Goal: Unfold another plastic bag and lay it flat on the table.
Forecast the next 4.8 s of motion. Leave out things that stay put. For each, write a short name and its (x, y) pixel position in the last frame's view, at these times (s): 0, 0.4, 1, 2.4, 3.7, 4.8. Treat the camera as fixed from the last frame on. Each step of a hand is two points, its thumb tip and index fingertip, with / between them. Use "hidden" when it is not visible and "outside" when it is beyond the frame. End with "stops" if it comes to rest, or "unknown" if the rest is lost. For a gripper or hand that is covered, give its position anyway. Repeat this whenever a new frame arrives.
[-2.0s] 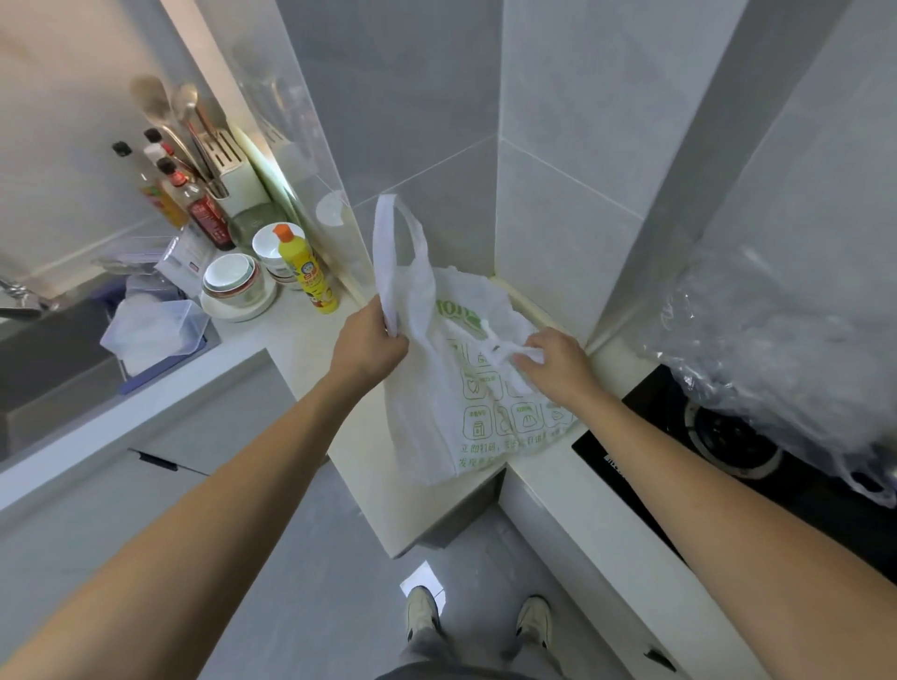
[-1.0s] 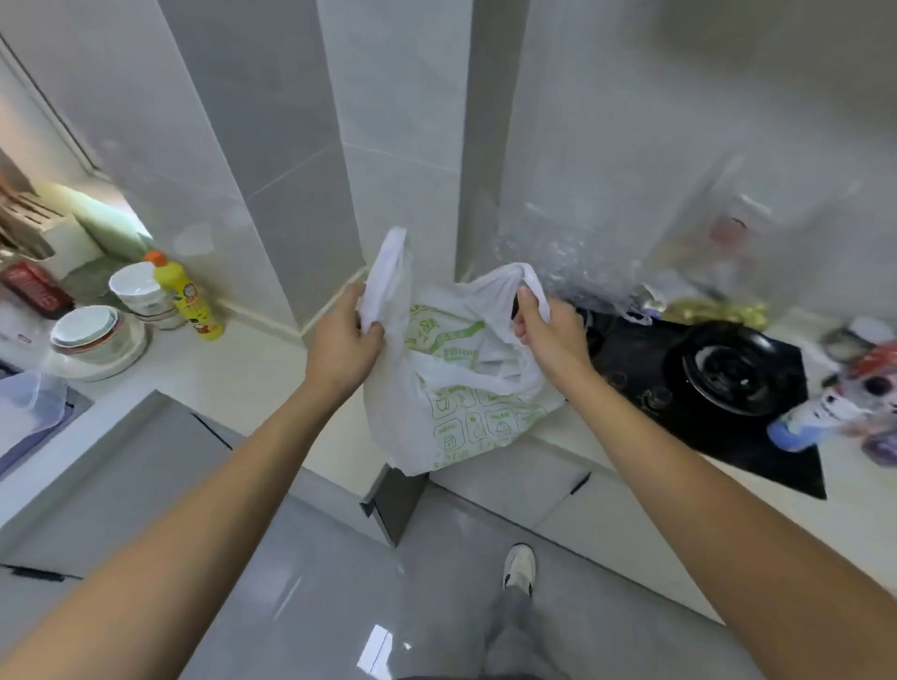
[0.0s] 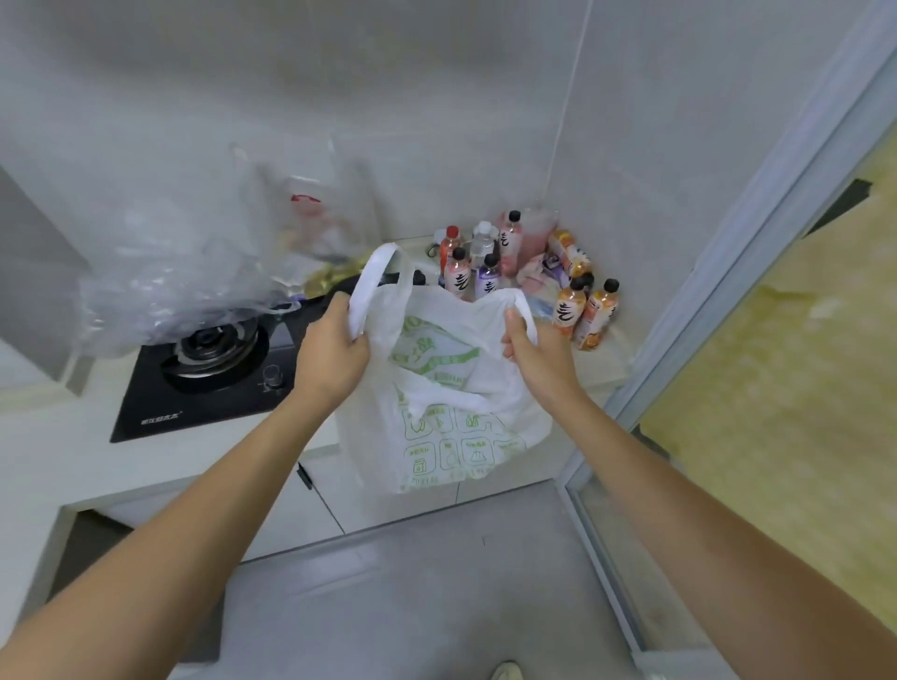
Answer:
white plastic bag with green print: (439, 390) (503, 307) (504, 300) (506, 343) (490, 342) (496, 358)
left hand: (355, 336)/(351, 330) (420, 268)/(417, 259) (462, 258)/(442, 251) (478, 335)/(467, 330) (456, 380)/(457, 379) (464, 401)/(449, 392)
right hand: (511, 310)/(502, 344) (565, 258)/(556, 281) (541, 267)/(547, 255) (526, 353)/(520, 334) (535, 337)/(533, 330) (545, 355)/(532, 336)

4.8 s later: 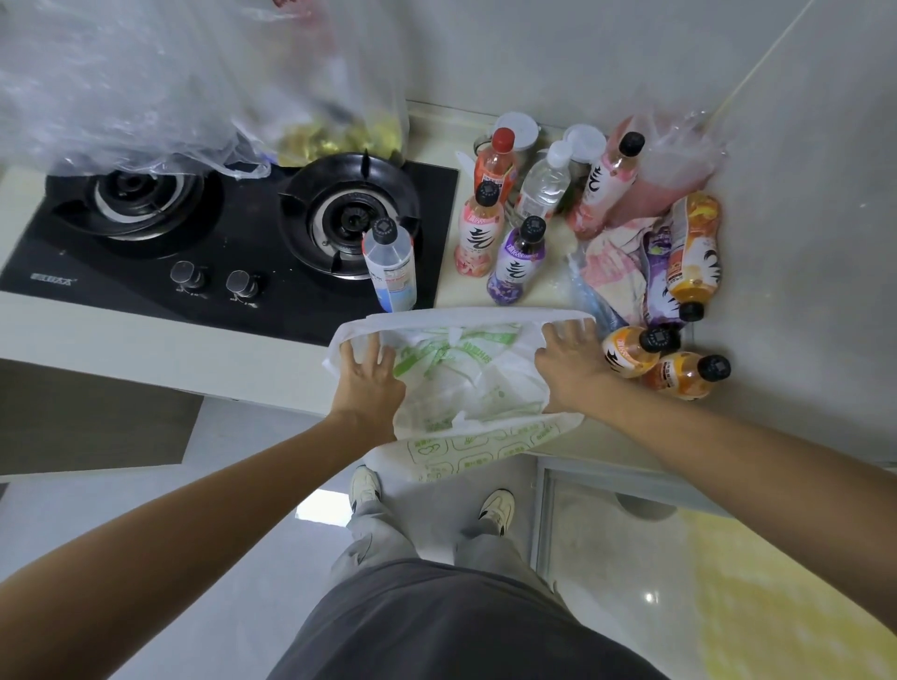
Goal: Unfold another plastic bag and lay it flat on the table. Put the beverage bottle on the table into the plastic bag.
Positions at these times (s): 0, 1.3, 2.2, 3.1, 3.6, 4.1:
white plastic bag with green print: (462, 393) (472, 362) stops
pale blue bottle with black cap: (391, 266) (391, 266) (380, 227) (438, 318) (459, 293) (462, 297)
purple drink bottle: (517, 261) (517, 261) (532, 214) (492, 310) (502, 294) (503, 289)
left hand: (393, 428)/(383, 402) (421, 316)/(411, 269) (390, 186)/(366, 181) (455, 280)/(430, 278) (475, 266)/(452, 264) (475, 274)/(459, 265)
right hand: (546, 406)/(549, 362) (513, 287)/(529, 259) (540, 168)/(565, 171) (495, 278)/(521, 279) (498, 267)/(522, 263) (502, 266)/(520, 257)

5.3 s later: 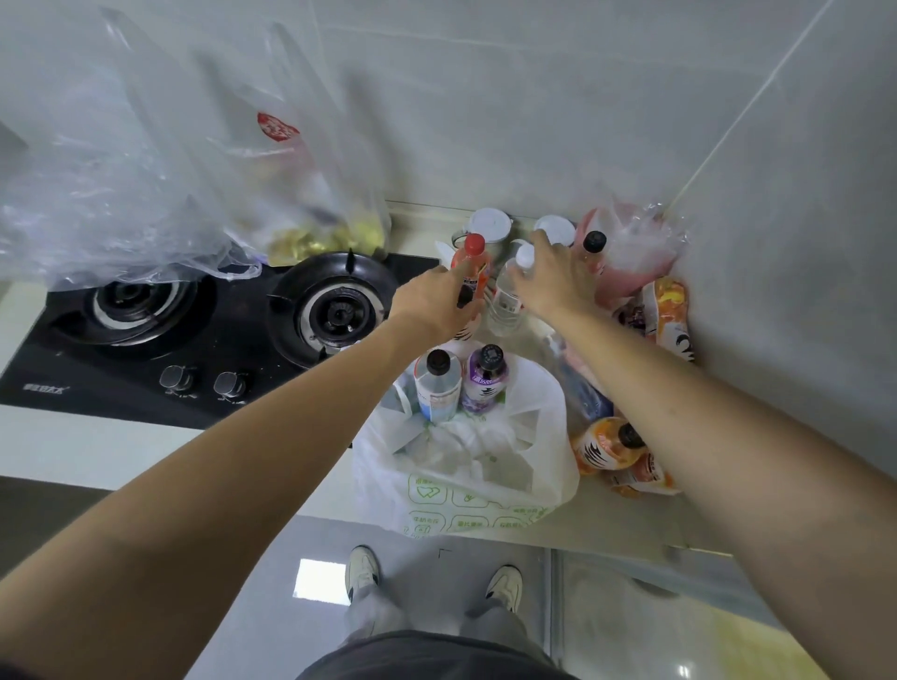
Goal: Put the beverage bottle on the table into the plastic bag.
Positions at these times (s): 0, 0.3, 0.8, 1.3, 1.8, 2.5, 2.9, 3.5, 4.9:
peach-pink bottle with black cap: (461, 315) (462, 318) (459, 297) (443, 307) (441, 432) (446, 440) (445, 445) (447, 436) (447, 436)
clear water bottle with white cap: (507, 293) (508, 294) (511, 292) (542, 332) (516, 440) (491, 442) (494, 442) (499, 432) (499, 432)
orange-red bottle with red cap: (471, 262) (471, 262) (471, 262) (471, 262) (471, 262) (471, 262) (471, 262) (472, 278) (411, 313)
pink bottle with black cap: (589, 257) (589, 257) (589, 257) (589, 257) (589, 257) (589, 257) (589, 257) (576, 276) (557, 336)
left hand: (481, 298)/(472, 263) (474, 299)/(465, 274) (482, 257)/(456, 249) (475, 251)/(444, 226) (470, 397)/(442, 393) (453, 424)/(439, 412) (471, 403)/(441, 396) (491, 250)/(470, 230) (424, 290)/(404, 283)
right hand: (518, 260)/(536, 245) (510, 268)/(529, 261) (510, 255)/(533, 253) (549, 264)/(580, 253) (512, 401)/(542, 399) (476, 421)/(506, 412) (496, 386)/(523, 384) (579, 254)/(606, 220) (572, 296)/(586, 288)

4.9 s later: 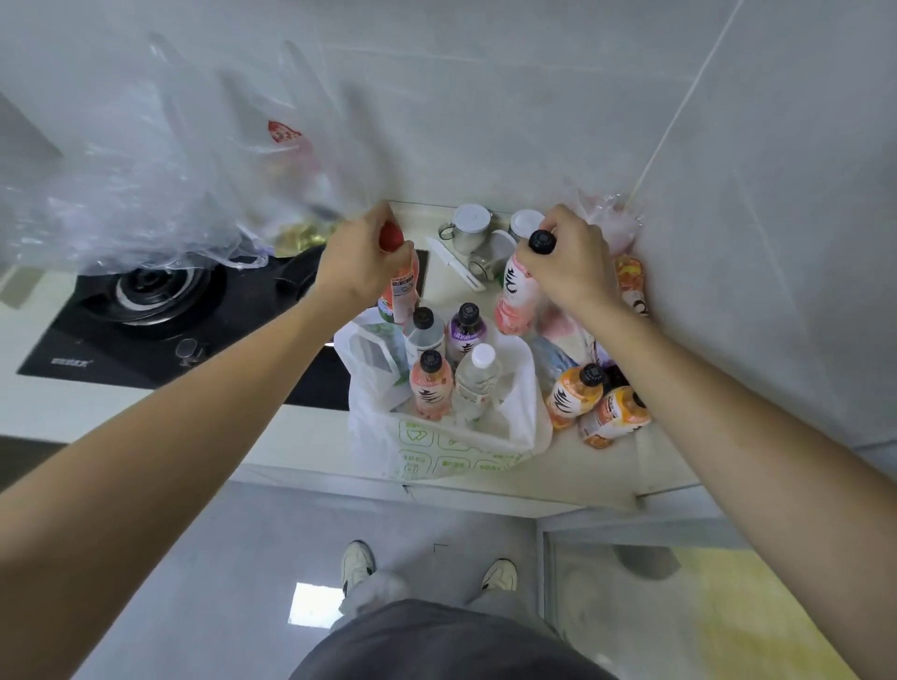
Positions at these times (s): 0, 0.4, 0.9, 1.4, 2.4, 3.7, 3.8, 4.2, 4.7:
white plastic bag with green print: (442, 409) (442, 409) (442, 409) (442, 409) (442, 409) (441, 427) (442, 425) (435, 430) (433, 428)
orange-red bottle with red cap: (398, 276) (368, 334) (383, 412) (421, 432) (442, 427) stops
pink bottle with black cap: (521, 287) (533, 344) (495, 421) (472, 442) (481, 436) (490, 428) stops
left hand: (407, 244)/(390, 239) (373, 295)/(355, 294) (391, 383)/(372, 380) (425, 419)/(409, 414) (453, 422)/(446, 391) (427, 478)/(407, 485) (420, 473)/(395, 482) (398, 479)/(356, 446) (377, 440)/(392, 417)
right hand: (528, 247)/(541, 242) (534, 301)/(548, 300) (506, 388)/(523, 386) (474, 419)/(495, 413) (472, 412)/(493, 406) (503, 481)/(520, 486) (511, 469)/(521, 472) (507, 475)/(527, 435) (508, 459)/(522, 424)

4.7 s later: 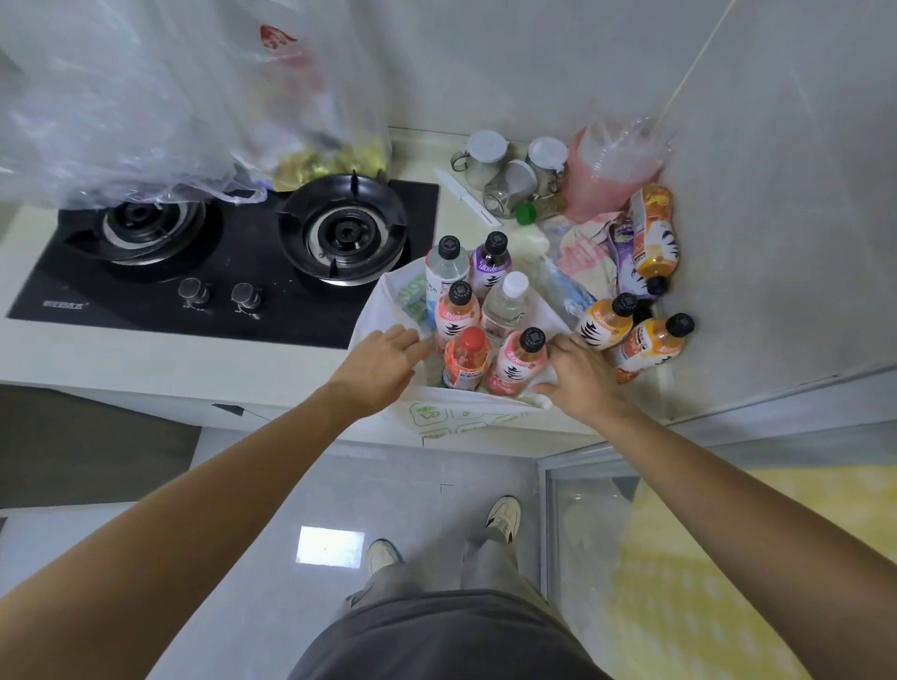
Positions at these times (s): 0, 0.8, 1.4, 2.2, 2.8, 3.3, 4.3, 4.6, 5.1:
white plastic bag with green print: (455, 365) (441, 353) (456, 356) (447, 346) stops
orange drink bottle: (604, 322) (604, 322) (604, 322) (618, 335) (635, 278) (451, 192) (395, 304) (399, 297) (365, 287)
orange drink bottle: (649, 345) (649, 345) (649, 345) (654, 352) (683, 295) (531, 209) (414, 344) (408, 345) (401, 307)
left hand: (402, 375)/(417, 352) (387, 376)/(358, 342) (440, 312)/(431, 298) (636, 320)/(630, 302) (668, 235)/(649, 218) (481, 98)/(442, 84) (407, 275)/(389, 265) (414, 272)/(402, 259) (373, 263)/(362, 255)
right hand: (534, 392)/(547, 358) (518, 387)/(535, 336) (566, 361)/(552, 327) (665, 326)/(689, 320) (703, 243)/(723, 244) (557, 133)/(573, 142) (406, 321)/(428, 313) (397, 316)/(417, 293) (403, 288)/(415, 268)

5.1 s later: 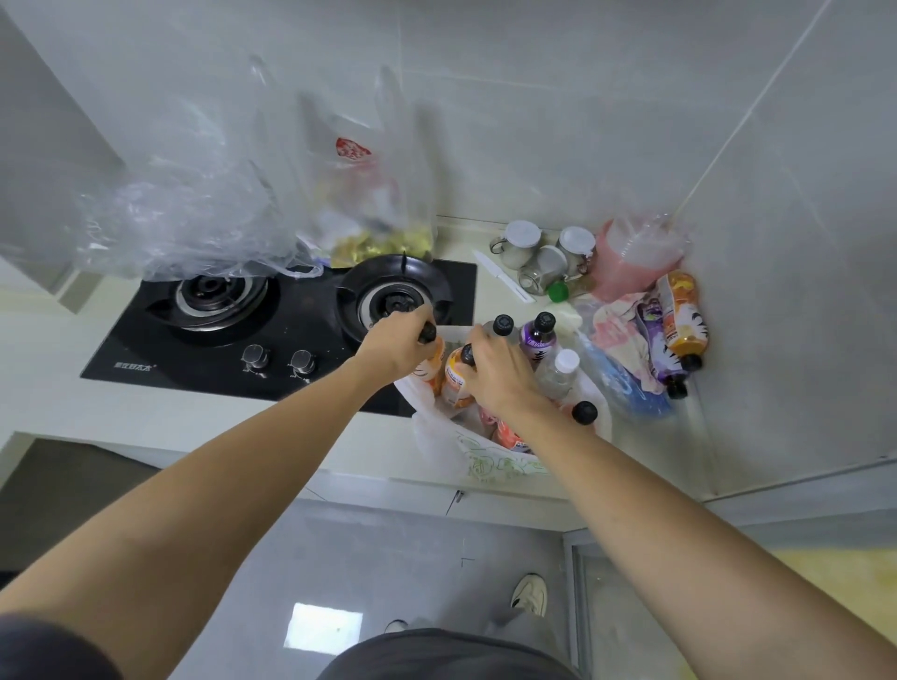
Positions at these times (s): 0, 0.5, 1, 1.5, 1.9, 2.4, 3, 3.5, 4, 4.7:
orange drink bottle: (458, 379) (449, 356) (453, 355) (454, 350) stops
purple drink bottle: (662, 346) (662, 346) (662, 346) (662, 346) (662, 346) (660, 343) (658, 339) (645, 325) (634, 285) (521, 258)
orange drink bottle: (683, 317) (683, 317) (683, 317) (683, 317) (683, 317) (681, 301) (679, 302) (676, 294) (719, 292) (619, 271)
left hand: (436, 338)/(426, 331) (424, 345)/(416, 336) (430, 342)/(418, 330) (557, 306)/(543, 280) (640, 330)/(625, 311) (664, 381)/(656, 376) (685, 389)/(649, 367) (655, 338)/(635, 326) (664, 248)/(645, 243) (559, 174)/(522, 182)
right hand: (464, 362)/(475, 344) (460, 344)/(465, 325) (452, 337)/(464, 314) (613, 307)/(617, 300) (679, 330)/(693, 317) (671, 321)/(696, 297) (659, 331)/(694, 297) (674, 311)/(693, 293) (712, 279)/(736, 249) (622, 250)/(643, 216)

